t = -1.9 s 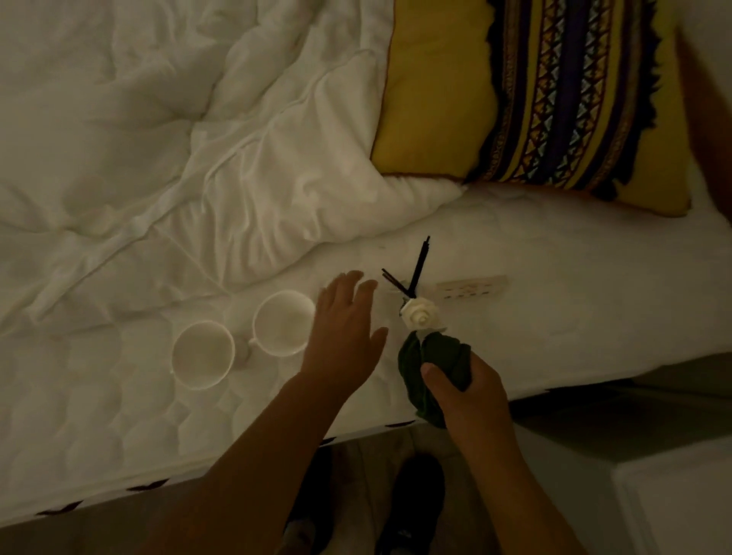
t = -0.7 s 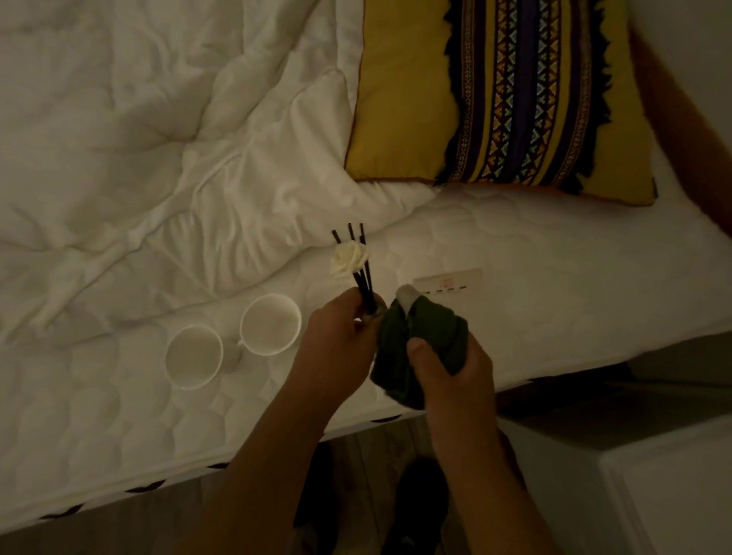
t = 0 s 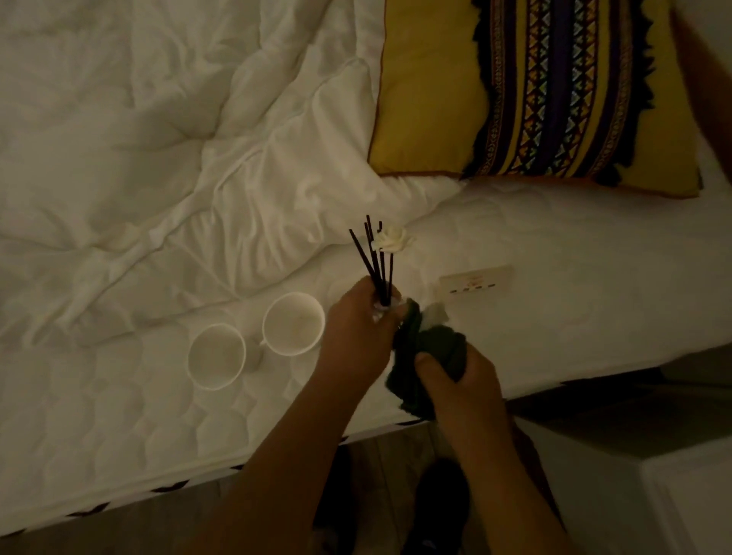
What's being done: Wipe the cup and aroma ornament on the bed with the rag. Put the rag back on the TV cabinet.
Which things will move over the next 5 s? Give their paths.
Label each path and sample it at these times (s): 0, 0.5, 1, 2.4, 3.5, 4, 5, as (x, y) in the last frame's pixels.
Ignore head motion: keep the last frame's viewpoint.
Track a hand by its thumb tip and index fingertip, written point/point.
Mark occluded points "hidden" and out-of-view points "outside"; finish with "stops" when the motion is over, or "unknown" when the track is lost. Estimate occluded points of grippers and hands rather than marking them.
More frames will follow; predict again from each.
dark green rag: (424, 360) (469, 367) (536, 344) (575, 293) hidden hidden hidden
small printed sign card: (476, 283) (476, 283) (476, 283) (510, 310) (472, 316) hidden hidden
left hand: (401, 299)/(398, 292) (400, 307)/(366, 275) (455, 287)/(442, 265) (477, 305)/(487, 292) (167, 415)/(270, 370) unknown
right hand: (420, 353)/(422, 342) (459, 360)/(465, 343) (513, 339)/(521, 326) (532, 311)/(549, 297) outside/(252, 416) unknown

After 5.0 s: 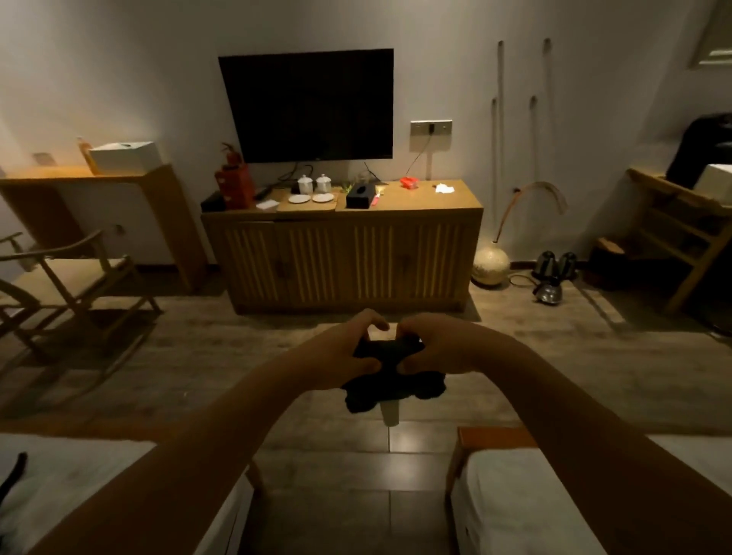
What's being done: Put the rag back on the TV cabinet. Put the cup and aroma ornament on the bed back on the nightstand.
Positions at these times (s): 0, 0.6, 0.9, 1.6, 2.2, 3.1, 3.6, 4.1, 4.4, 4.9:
dark green rag: (391, 373) (400, 215) (408, 182) (419, 170) (409, 184) (422, 176) hidden hidden hidden hidden
left hand: (379, 361)/(387, 336) (392, 225)/(393, 219) (400, 193)/(405, 194) (413, 182)/(413, 184) (405, 198)/(401, 198) (473, 200)/(475, 202) (466, 269)/(472, 276) (466, 444)/(476, 458) outside unknown
right hand: (400, 367)/(395, 353) (411, 227)/(410, 224) (419, 195)/(419, 192) (426, 183)/(429, 184) (416, 198)/(419, 198) (476, 211)/(475, 213) (446, 281)/(443, 280) (404, 459)/(395, 472) outside unknown

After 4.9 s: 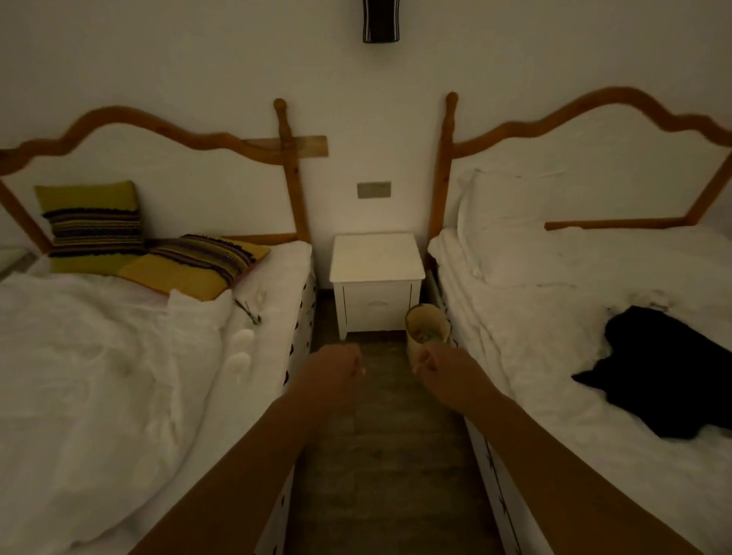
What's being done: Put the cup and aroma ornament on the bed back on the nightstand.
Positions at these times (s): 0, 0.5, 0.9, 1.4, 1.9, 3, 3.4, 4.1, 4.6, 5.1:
white cup: (237, 366) (237, 366) (237, 366) (237, 366) (237, 366) (313, 265) (345, 245) (348, 236) stops
white cup: (242, 341) (242, 341) (242, 341) (242, 341) (242, 341) (332, 254) (366, 242) (367, 235) stops
left hand: (362, 366)/(356, 366) (345, 251)/(343, 250) (316, 232)/(314, 232) (249, 281)/(234, 284) (246, 341)/(208, 343) (321, 267)/(310, 259) (350, 250)/(346, 241) (353, 237)/(345, 225) (302, 299)/(291, 299) (263, 318)/(245, 322)
right hand: (418, 367)/(421, 367) (379, 252)/(379, 255) (337, 232)/(340, 229) (268, 268)/(260, 266) (248, 333)/(226, 322) (330, 264)/(329, 255) (364, 249)/(365, 241) (357, 238)/(360, 225) (308, 286)/(301, 279) (267, 292)/(256, 281)

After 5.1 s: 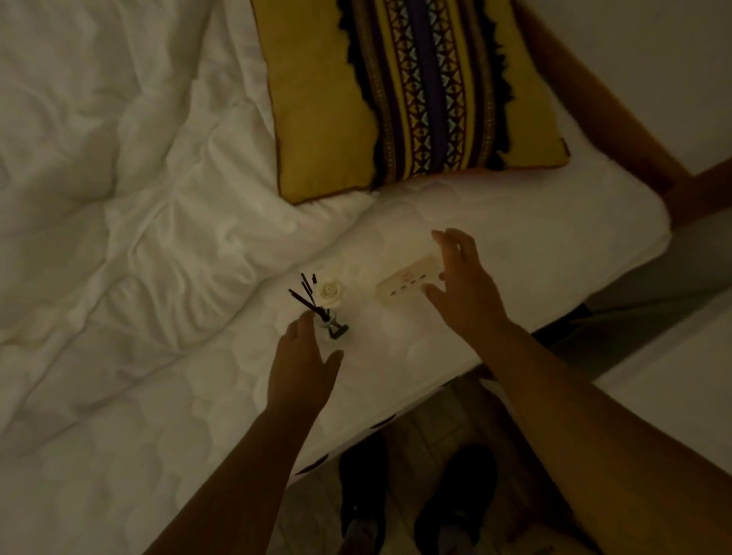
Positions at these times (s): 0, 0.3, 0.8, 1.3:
reed diffuser with white rose: (326, 312) (329, 310) (433, 297) outside
small printed sign card: (408, 280) (406, 291) (516, 306) outside
left hand: (341, 349)/(313, 311) (348, 330)/(329, 310) (451, 326)/(430, 296) outside
right hand: (423, 287)/(434, 236) (412, 296)/(412, 279) (525, 307)/(527, 305) outside

